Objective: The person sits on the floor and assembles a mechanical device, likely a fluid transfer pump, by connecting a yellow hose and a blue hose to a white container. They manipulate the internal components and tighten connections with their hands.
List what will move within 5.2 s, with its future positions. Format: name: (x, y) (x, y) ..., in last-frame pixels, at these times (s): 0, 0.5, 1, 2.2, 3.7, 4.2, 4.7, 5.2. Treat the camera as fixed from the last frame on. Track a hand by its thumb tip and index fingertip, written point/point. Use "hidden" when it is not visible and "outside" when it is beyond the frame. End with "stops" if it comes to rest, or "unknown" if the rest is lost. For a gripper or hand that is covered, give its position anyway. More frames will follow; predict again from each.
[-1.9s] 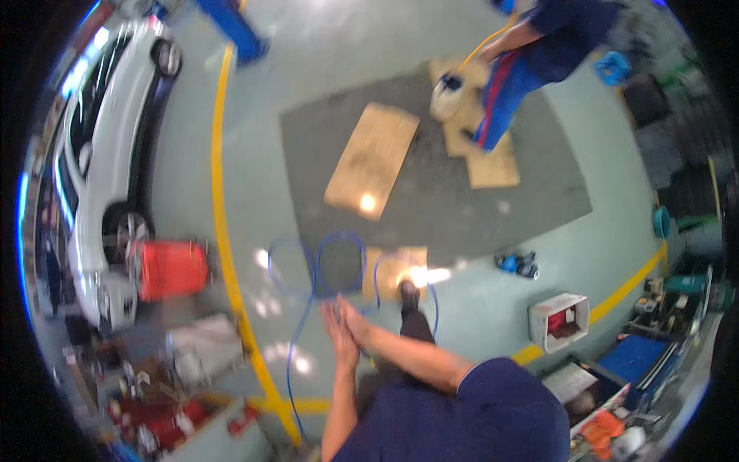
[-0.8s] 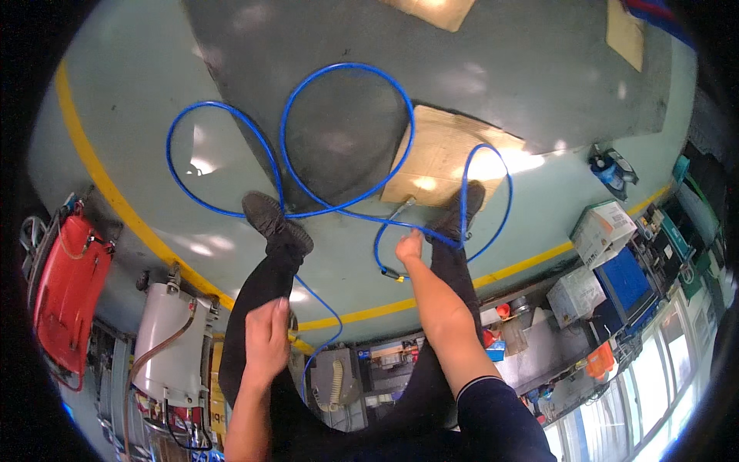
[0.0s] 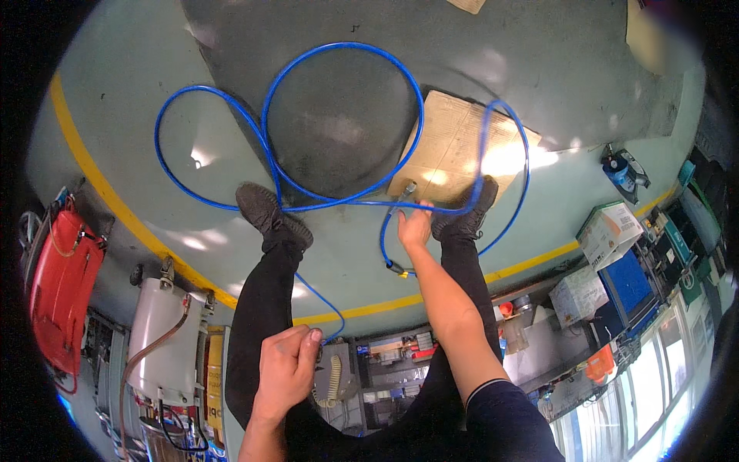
blue air hose with metal coupler: (364, 203) (343, 287) hidden hidden hidden hidden hidden hidden
left hand: (315, 332)/(309, 349) (335, 317)/(333, 333) (195, 383)/(198, 369) unknown
right hand: (404, 215)/(415, 203) (392, 269)/(396, 278) (421, 395)/(427, 388) unknown

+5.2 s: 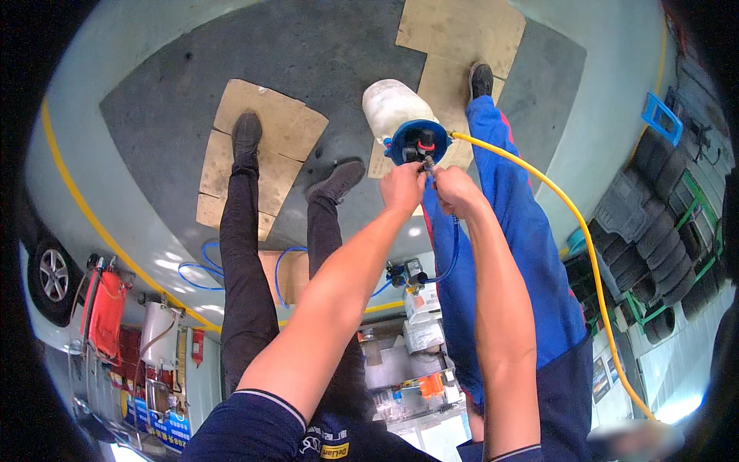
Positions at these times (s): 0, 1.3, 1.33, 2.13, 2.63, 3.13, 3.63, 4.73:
blue air hose with metal coupler: (445, 273) (405, 214) (405, 215) (391, 212) (395, 216) (399, 222) (392, 248) (383, 256)
white container with blue lid and yellow hose: (404, 125) (409, 127) (409, 127) (404, 126) (404, 132) (400, 137) (399, 169) (388, 176)
small dark metal hand tool: hidden hidden hidden (307, 234) (263, 221) (328, 145) (369, 97) (401, 124)
left hand: (425, 175)/(420, 169) (428, 175)/(427, 188) (428, 175)/(427, 187) (324, 232)/(325, 235) (277, 225)/(276, 225) (344, 153)/(338, 143) (384, 111)/(382, 98) (385, 142)/(401, 122)
right hand: (432, 166)/(435, 187) (429, 170)/(428, 177) (428, 170)/(428, 176) (432, 158)/(435, 174) (429, 157)/(431, 178) (433, 169)/(434, 165) (455, 176)/(464, 168) (430, 173)/(447, 172)

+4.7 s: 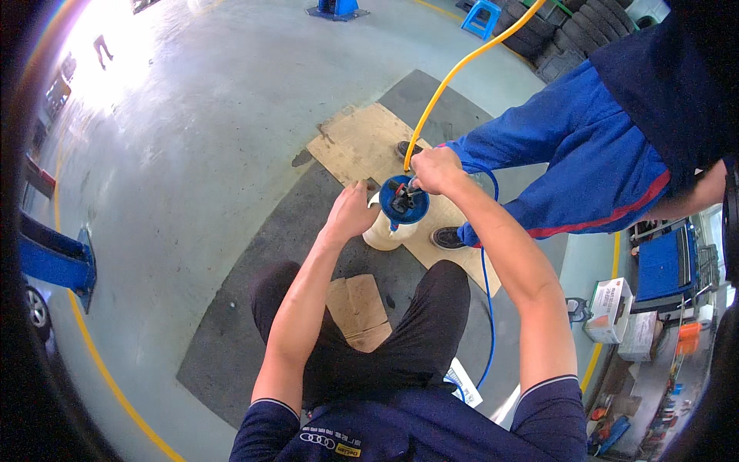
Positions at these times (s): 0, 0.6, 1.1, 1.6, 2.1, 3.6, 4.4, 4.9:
blue air hose with metal coupler: (486, 277) (493, 189) (491, 189) (488, 181) (489, 184) (488, 250) stops
small dark metal hand tool: (369, 186) (385, 173) (386, 186) (380, 192) (383, 205) stops
left hand: (376, 203)/(370, 187) (382, 183)/(386, 162) (391, 186)/(393, 176) (384, 195)/(384, 185) (392, 208)/(390, 200) (390, 212)/(385, 203) stops
right hand: (421, 188)/(426, 176) (421, 177)/(419, 174) (415, 185)/(421, 175) (418, 186)/(429, 177) (420, 179)/(423, 174) (405, 181)/(405, 174) (408, 185)/(406, 176) (404, 177)/(402, 172)

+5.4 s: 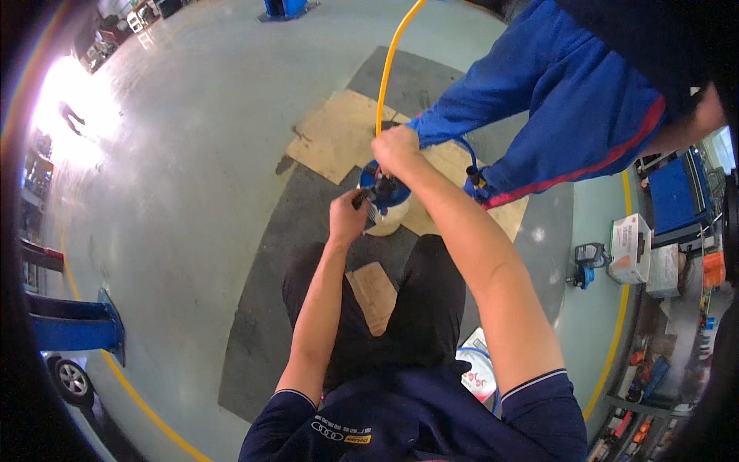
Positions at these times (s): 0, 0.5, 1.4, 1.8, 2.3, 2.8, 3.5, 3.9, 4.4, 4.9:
blue air hose with metal coupler: (472, 156) (470, 149) (466, 143) (466, 142) (467, 148) (464, 144) (465, 142) stops
small dark metal hand tool: (359, 199) (335, 190) (349, 189) (353, 188) (359, 189) stops
left hand: (368, 199)/(364, 192) (342, 190)/(335, 183) (354, 192)/(350, 183) (360, 191)/(353, 182) (366, 193)/(356, 182) (367, 191)/(358, 181) stops

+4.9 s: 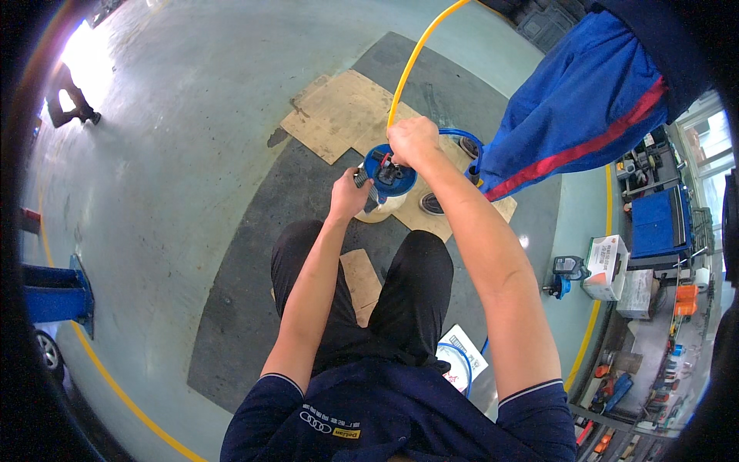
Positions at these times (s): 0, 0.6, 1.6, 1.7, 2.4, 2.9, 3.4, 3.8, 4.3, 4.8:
blue air hose with metal coupler: (478, 141) (478, 140) (479, 145) (479, 144) (480, 147) (480, 148) (484, 153) stops

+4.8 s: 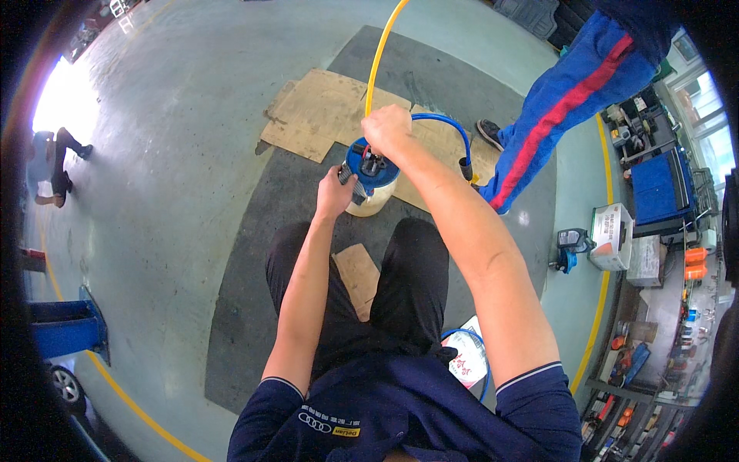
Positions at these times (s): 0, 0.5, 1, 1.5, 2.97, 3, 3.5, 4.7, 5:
blue air hose with metal coupler: (464, 135) (455, 132) (461, 253) (454, 131) stops

